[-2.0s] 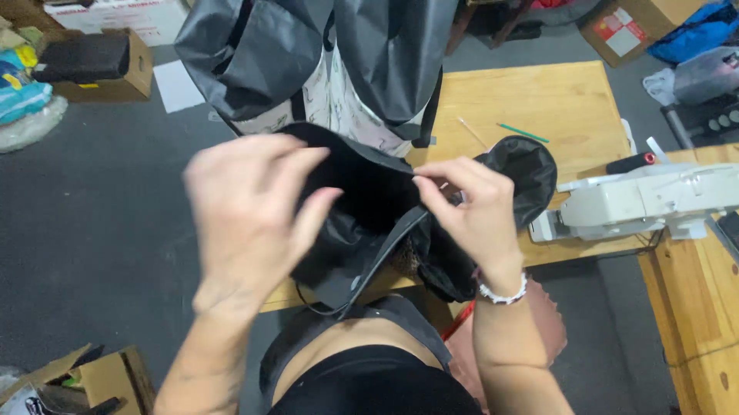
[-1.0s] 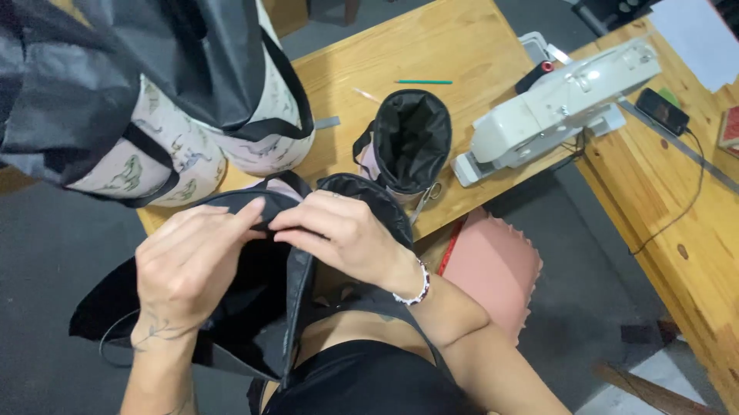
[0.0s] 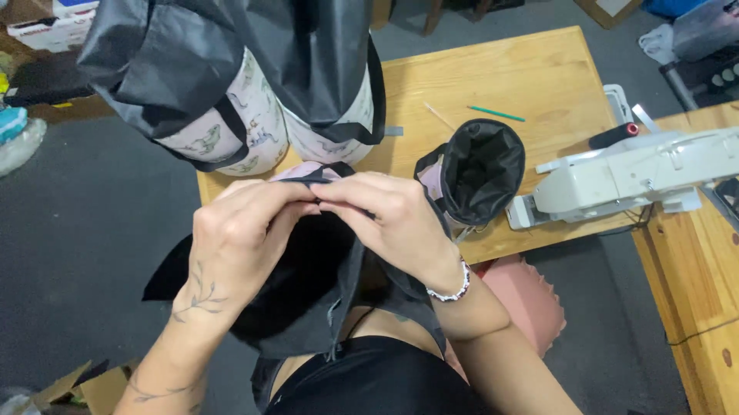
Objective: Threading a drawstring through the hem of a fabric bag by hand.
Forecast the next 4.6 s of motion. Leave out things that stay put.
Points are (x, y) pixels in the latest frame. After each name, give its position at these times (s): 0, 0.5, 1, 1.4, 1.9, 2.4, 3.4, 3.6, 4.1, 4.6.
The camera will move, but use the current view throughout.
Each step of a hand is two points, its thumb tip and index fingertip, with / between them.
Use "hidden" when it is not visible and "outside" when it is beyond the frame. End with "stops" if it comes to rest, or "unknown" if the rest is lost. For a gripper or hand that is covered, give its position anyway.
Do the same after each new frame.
pink fabric bag with black top: (294, 271) (257, 246) (230, 226) (243, 239) (255, 255) (265, 258) (254, 233) (270, 254) (262, 271) (261, 274)
black drawstring cord: (335, 346) (289, 322) (232, 307) (248, 320) (285, 336) (285, 346) (280, 319) (293, 345) hidden hidden
left hand: (310, 191)/(310, 192) (255, 181)/(257, 176) (229, 166)/(233, 153) (244, 182)/(256, 181) (272, 191)/(272, 185) (267, 200)/(265, 206) (238, 149)/(233, 145) (269, 183)/(262, 179) (277, 209)/(258, 219) (297, 205)/(298, 186)
right hand: (330, 203)/(317, 187) (306, 173)/(292, 174) (264, 162)/(262, 169) (259, 182)/(264, 181) (286, 192)/(274, 190) (310, 212)/(302, 210) (324, 237)/(326, 234) (313, 224)/(315, 206) (297, 219)/(287, 220) (300, 202)/(294, 202)

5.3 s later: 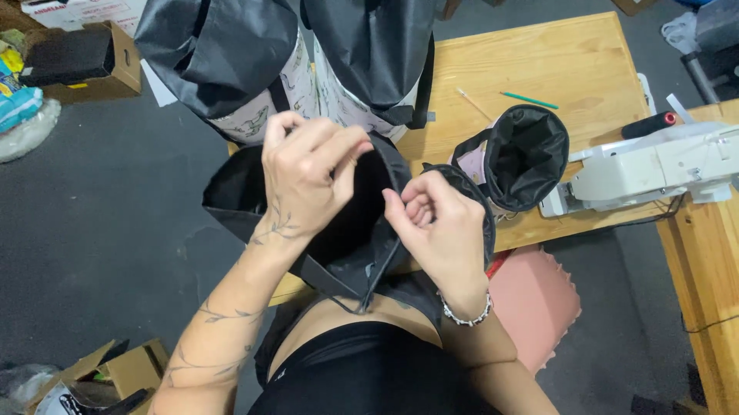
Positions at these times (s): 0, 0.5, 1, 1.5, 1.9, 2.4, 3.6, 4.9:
pink fabric bag with black top: (344, 228) (329, 193) (318, 193) (348, 201) (361, 226) (352, 213) (311, 157) (340, 195)
black drawstring cord: (356, 307) (324, 274) (300, 260) (322, 268) (394, 329) (398, 327) (354, 270) (430, 345)
left hand: (367, 137)/(363, 143) (312, 94)/(313, 100) (294, 56)/(295, 66) (342, 103)/(345, 109) (364, 125)/(361, 132) (357, 94)/(354, 104) (390, 187)/(396, 192) (316, 402)/(307, 398)
right hand: (387, 195)/(408, 195) (399, 215)/(424, 241) (388, 247)/(415, 277) (392, 195)/(416, 178) (381, 157)/(380, 145) (424, 223)/(424, 224) (391, 292)/(374, 255) (457, 327)/(439, 315)

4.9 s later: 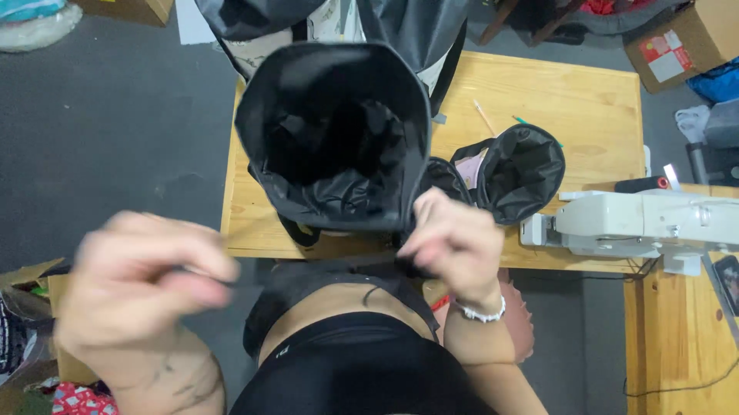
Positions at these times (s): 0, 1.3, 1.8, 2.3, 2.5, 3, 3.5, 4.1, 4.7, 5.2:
pink fabric bag with black top: (333, 144) (333, 144) (333, 144) (333, 144) (333, 144) (334, 132) (347, 155) (321, 161) (323, 176) (320, 180)
black drawstring cord: (375, 290) (372, 194) (389, 177) (375, 211) (363, 205) (363, 194) (363, 194) (308, 224) (320, 231) (323, 223)
left hand: (243, 302)/(235, 301) (65, 236)/(106, 236) (64, 163)/(91, 157) (174, 228)/(181, 250) (235, 239)/(245, 262) (228, 63)/(237, 65) (316, 42)/(325, 44) (310, 37)/(320, 36) (338, 71)/(343, 76) (337, 76)/(347, 82)
right hand: (406, 271)/(393, 263) (592, 172)/(568, 174) (605, 184)/(606, 187) (411, 314)/(406, 291) (362, 255)/(361, 239) (392, 119)/(390, 129) (361, 42)/(366, 22) (356, 77)/(347, 55) (372, 82)/(359, 70) (361, 93)/(351, 83)

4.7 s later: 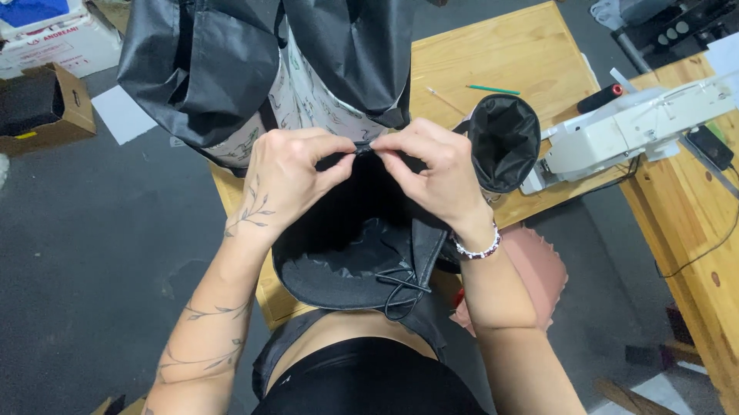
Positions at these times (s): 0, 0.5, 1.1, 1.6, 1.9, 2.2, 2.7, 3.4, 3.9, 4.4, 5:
pink fabric bag with black top: (356, 231) (355, 234) (354, 231) (355, 230) (357, 239) (355, 239) (364, 245) (357, 249) (355, 251) (369, 256) (370, 262)
black drawstring cord: (401, 290) (399, 282) (396, 283) (395, 286) (398, 293) (398, 297) (411, 304) (397, 310) (395, 314) (421, 299) (428, 300)
left hand: (350, 149)/(356, 151) (352, 153)/(363, 154) (339, 166)/(343, 165) (344, 168)/(343, 157) (348, 171)/(341, 157) (330, 178)/(332, 171) (339, 174)/(341, 172) (305, 175)/(314, 184) (292, 174)/(300, 186) (322, 195)/(325, 207) (327, 204)/(332, 211)
right hand: (384, 145)/(372, 143) (378, 158)/(369, 155) (370, 157)/(363, 158) (359, 174)/(353, 167) (349, 175)/(342, 171) (357, 166)/(350, 172) (346, 171)/(340, 170) (370, 182)/(364, 185) (400, 195)/(392, 191) (404, 204)/(398, 183) (370, 206)/(361, 205)

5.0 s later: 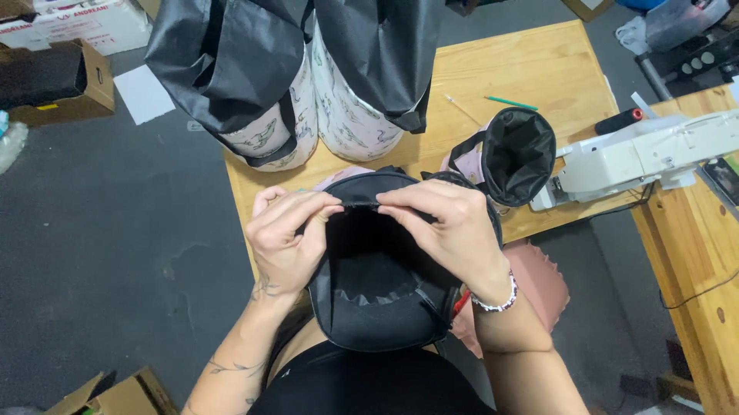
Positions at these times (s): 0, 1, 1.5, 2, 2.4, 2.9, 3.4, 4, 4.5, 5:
pink fabric bag with black top: (375, 263) (367, 251) (366, 264) (372, 263) (373, 265) (380, 254) (386, 265) (379, 256) (388, 262) (396, 258)
black drawstring cord: (431, 305) (425, 286) (433, 304) (430, 306) (426, 308) (440, 303) (448, 318) (439, 307) (454, 314) (455, 301)
left hand: (339, 200)/(344, 208) (310, 199)/(312, 205) (330, 212)/(333, 217) (334, 207)/(336, 212) (355, 209)/(363, 208) (344, 197)/(347, 206) (354, 207)/(354, 215) (340, 205)/(337, 216) (362, 205)/(361, 207) (361, 208)/(368, 203)
right hand: (382, 206)/(374, 204) (438, 213)/(431, 202) (358, 210)/(351, 211) (375, 201)/(371, 200) (373, 196)/(371, 199) (389, 195)/(381, 195) (381, 211)/(376, 203) (394, 210)/(388, 210) (376, 201)/(370, 196) (398, 177)/(386, 181)

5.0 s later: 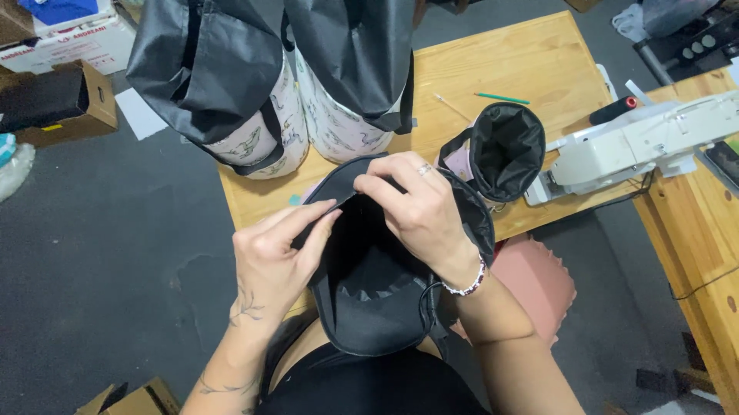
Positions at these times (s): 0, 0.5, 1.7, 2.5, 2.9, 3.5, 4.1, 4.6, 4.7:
pink fabric bag with black top: (369, 259) (389, 260) (415, 273) (406, 266) (394, 256) (357, 240) (407, 262) (381, 254) (381, 258)
black drawstring cord: (430, 300) (454, 300) (490, 307) (478, 313) (458, 285) (446, 281) hidden hidden hidden
left hand: (334, 211)/(339, 206) (352, 210)/(355, 211) (381, 242)/(378, 247) (373, 207)/(372, 210) (351, 198)/(355, 201) (241, 182)/(247, 186) (356, 197)/(356, 200) (308, 198)/(307, 204) (296, 195)/(295, 203)
right hand: (368, 178)/(357, 183) (366, 200)/(359, 201) (421, 236)/(404, 236) (394, 206)/(391, 205) (398, 196)/(391, 191) (442, 227)/(432, 222) (378, 210)/(370, 175) (399, 196)/(389, 193) (410, 199)/(399, 193)

